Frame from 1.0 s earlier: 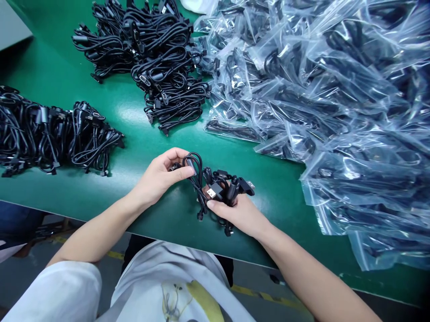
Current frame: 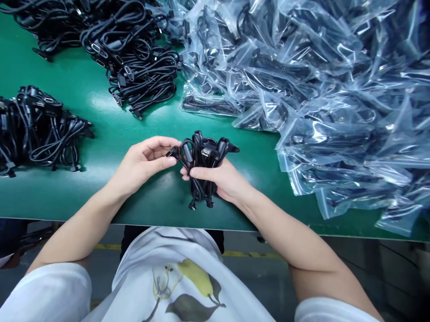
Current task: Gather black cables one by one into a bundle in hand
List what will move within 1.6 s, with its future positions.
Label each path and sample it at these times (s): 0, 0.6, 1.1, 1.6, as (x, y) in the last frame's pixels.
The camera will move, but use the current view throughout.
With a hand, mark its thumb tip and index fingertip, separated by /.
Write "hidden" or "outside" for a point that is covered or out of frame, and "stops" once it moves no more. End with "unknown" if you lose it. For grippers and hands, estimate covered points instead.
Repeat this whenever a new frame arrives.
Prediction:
bundle of black cables: (204, 164) (231, 142) (239, 142) (238, 149)
left hand: (179, 161)/(178, 145) (197, 182)/(190, 176) (194, 174)/(191, 171) (169, 157)/(170, 151)
right hand: (187, 172)/(185, 161) (217, 141)/(217, 137) (222, 146)/(222, 139) (217, 149)/(221, 138)

